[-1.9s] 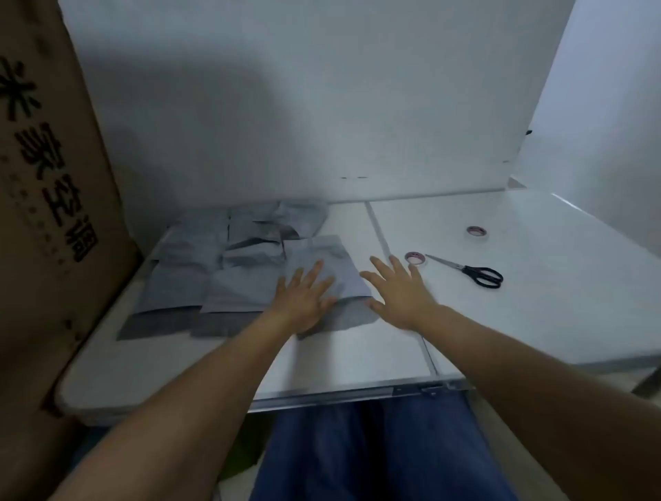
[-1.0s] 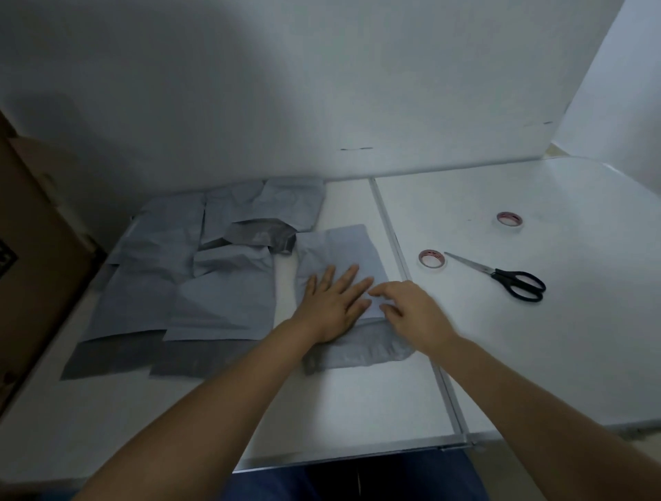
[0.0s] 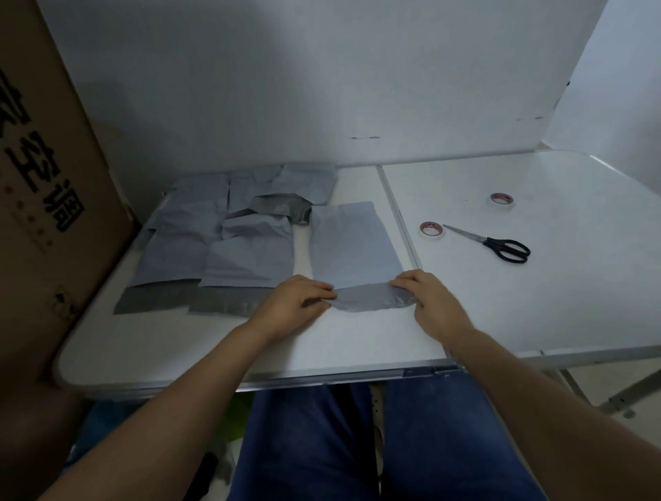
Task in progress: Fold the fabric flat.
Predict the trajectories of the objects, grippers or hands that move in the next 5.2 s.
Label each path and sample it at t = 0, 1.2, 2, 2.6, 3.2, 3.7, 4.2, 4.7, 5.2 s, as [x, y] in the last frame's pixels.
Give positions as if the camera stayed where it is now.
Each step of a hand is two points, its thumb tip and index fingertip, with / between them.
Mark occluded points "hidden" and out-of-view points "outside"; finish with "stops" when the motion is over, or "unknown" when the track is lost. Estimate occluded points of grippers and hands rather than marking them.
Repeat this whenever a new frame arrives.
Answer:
gray rectangular fabric pouch: [356, 256] [350, 239] [350, 242] [348, 242] [351, 241] stops
left hand: [329, 306]/[335, 295] [317, 255]/[315, 264] [318, 262]/[315, 264] [323, 270]/[322, 266] [324, 276]/[321, 267] [323, 277]/[321, 270] [324, 272]/[323, 268] [317, 239]/[326, 234] [321, 237]/[333, 219]
right hand: [426, 301]/[395, 283] [390, 250]/[392, 258] [393, 258]/[396, 243] [407, 270]/[388, 253] [348, 286]/[346, 279] [403, 284]/[397, 274] [349, 260]/[344, 251] [337, 278]/[330, 255] [333, 277]/[330, 257]

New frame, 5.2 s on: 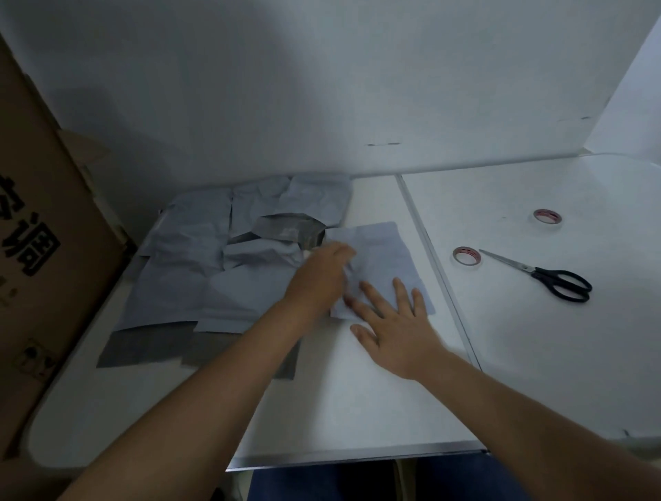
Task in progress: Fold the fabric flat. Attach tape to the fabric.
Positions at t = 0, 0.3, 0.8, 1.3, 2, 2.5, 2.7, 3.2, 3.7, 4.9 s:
gray rectangular fabric pouch: [376, 269] [372, 269] [371, 270] [368, 269] [379, 287] [375, 296] stops
white tape roll with red core: [467, 258] [467, 258] [467, 258] [467, 258] [467, 259] [462, 241] [425, 231] [361, 236] [359, 255] [362, 255]
left hand: [337, 268]/[350, 245] [348, 303]/[353, 274] [342, 303]/[348, 276] [371, 306]/[366, 277] [382, 287]/[378, 261] [407, 246]/[414, 222] [413, 237]/[421, 209] [357, 236]/[358, 250] [348, 244]/[347, 245] [349, 244]/[352, 248]
right hand: [353, 323]/[348, 292] [357, 329]/[356, 286] [382, 325]/[393, 282] [384, 329]/[392, 283] [495, 286]/[476, 264] [458, 245]/[457, 243] [432, 225]/[427, 224] [374, 236]/[361, 236] [364, 250]/[351, 255] [356, 240]/[356, 262]

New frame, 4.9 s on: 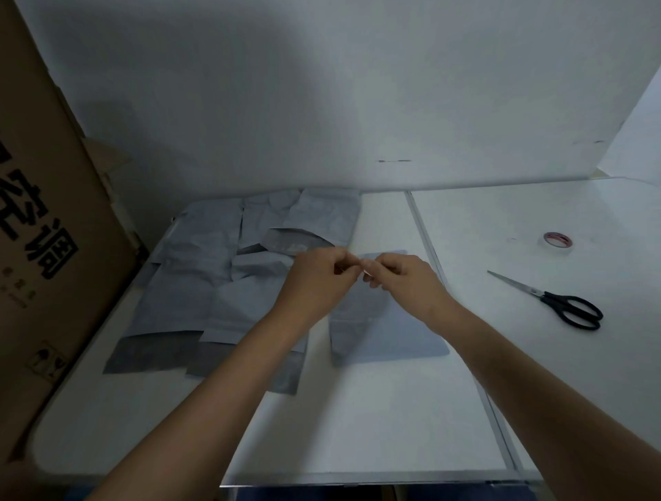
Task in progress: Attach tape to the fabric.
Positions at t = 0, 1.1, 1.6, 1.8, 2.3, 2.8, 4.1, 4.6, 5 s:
white tape roll with red core: [369, 273] [359, 281] [371, 288] [395, 291] [375, 287] [367, 300] [357, 290] [364, 289] [356, 301]
left hand: [357, 261]/[359, 265] [338, 284]/[338, 293] [345, 292]/[347, 299] [320, 293]/[323, 283] [345, 349]/[344, 337] [337, 355]/[335, 331] [336, 295]/[336, 302] [340, 295]/[337, 304] [335, 310]/[330, 323]
right hand: [363, 258]/[363, 280] [355, 265]/[357, 271] [351, 289]/[367, 281] [373, 291]/[394, 281] [363, 277]/[368, 277] [355, 293]/[362, 292] [349, 281]/[352, 287] [358, 277]/[362, 287] [355, 287]/[362, 299]

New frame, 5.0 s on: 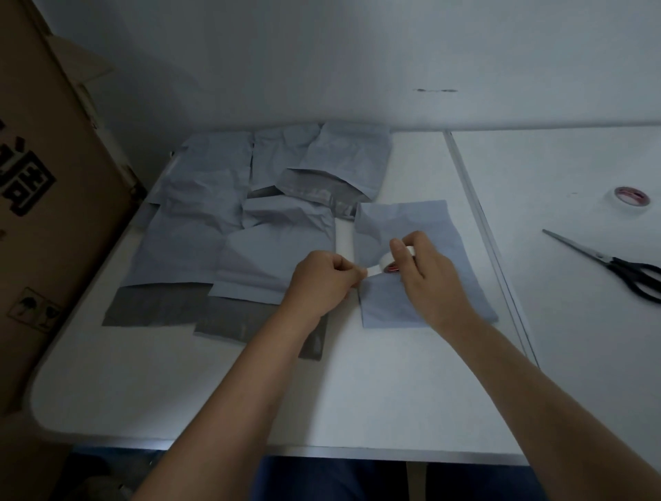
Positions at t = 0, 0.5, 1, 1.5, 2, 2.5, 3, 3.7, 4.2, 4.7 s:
white tape roll with red core: [398, 259] [401, 269] [400, 271] [401, 272] [401, 273] [401, 272] [400, 273] [400, 264] [380, 270] [385, 272]
left hand: [365, 267]/[360, 282] [362, 266]/[354, 282] [359, 270]/[352, 282] [357, 270]/[351, 280] [358, 273]/[350, 282] [362, 276]/[342, 284] [356, 257]/[359, 258] [362, 296]/[362, 292] [364, 296]/[366, 294] [362, 301]/[360, 298]
right hand: [393, 243]/[399, 257] [386, 256]/[399, 265] [375, 265]/[400, 263] [373, 268]/[403, 258] [373, 271]/[403, 259] [372, 271]/[398, 261] [373, 269]/[395, 267] [373, 260]/[396, 271] [354, 251]/[394, 262] [363, 258]/[391, 264]

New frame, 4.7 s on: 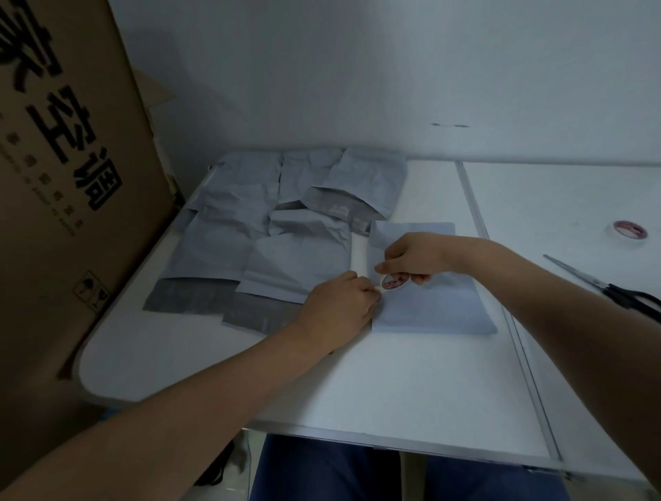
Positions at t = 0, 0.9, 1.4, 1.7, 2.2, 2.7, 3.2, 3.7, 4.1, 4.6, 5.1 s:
white tape roll with red core: [395, 280] [409, 282] [413, 282] [415, 283] [411, 285] [413, 284] [406, 278] [415, 283] [421, 282] [433, 285] [434, 283]
left hand: [372, 306]/[370, 303] [375, 303]/[370, 306] [373, 305]/[371, 303] [373, 302]/[372, 301] [382, 294]/[371, 292] [387, 299]/[389, 292] [390, 299]/[385, 297] [390, 302]/[386, 297] [389, 302]/[385, 297] [387, 302]/[384, 297] [387, 305]/[389, 292]
right hand: [375, 267]/[400, 273] [391, 270]/[419, 273] [396, 272]/[425, 274] [396, 272]/[425, 275] [393, 277]/[421, 279] [390, 269]/[417, 281] [391, 255]/[414, 269] [398, 267]/[421, 274] [403, 268]/[425, 274] [414, 270]/[437, 275] [413, 267]/[438, 276]

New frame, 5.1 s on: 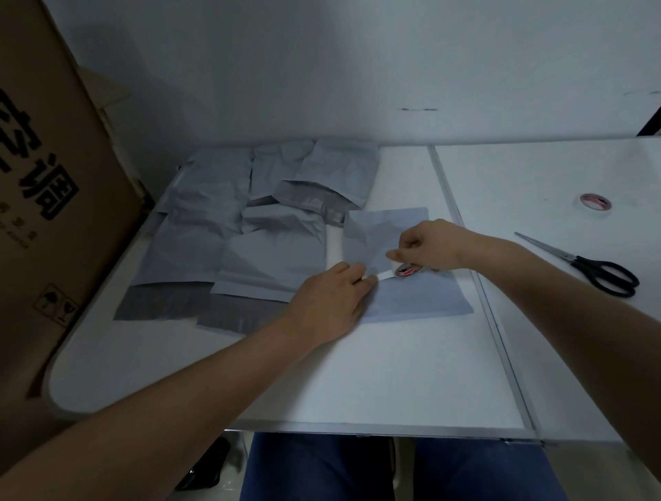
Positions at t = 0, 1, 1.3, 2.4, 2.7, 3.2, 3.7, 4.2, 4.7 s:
white tape roll with red core: [408, 269] [405, 271] [404, 273] [407, 266] [413, 265] [413, 267] [412, 265] [422, 266] [428, 269]
left hand: [362, 294]/[365, 282] [361, 294]/[365, 281] [362, 294]/[366, 282] [375, 288]/[374, 278] [373, 289]/[375, 277] [372, 293]/[382, 276] [380, 292]/[379, 283] stops
right hand: [386, 255]/[411, 262] [381, 261]/[400, 263] [382, 264]/[402, 264] [388, 254]/[406, 266] [394, 257]/[415, 268] [407, 241]/[419, 264] [395, 248]/[417, 257] [406, 250]/[428, 257] [412, 257]/[434, 260]

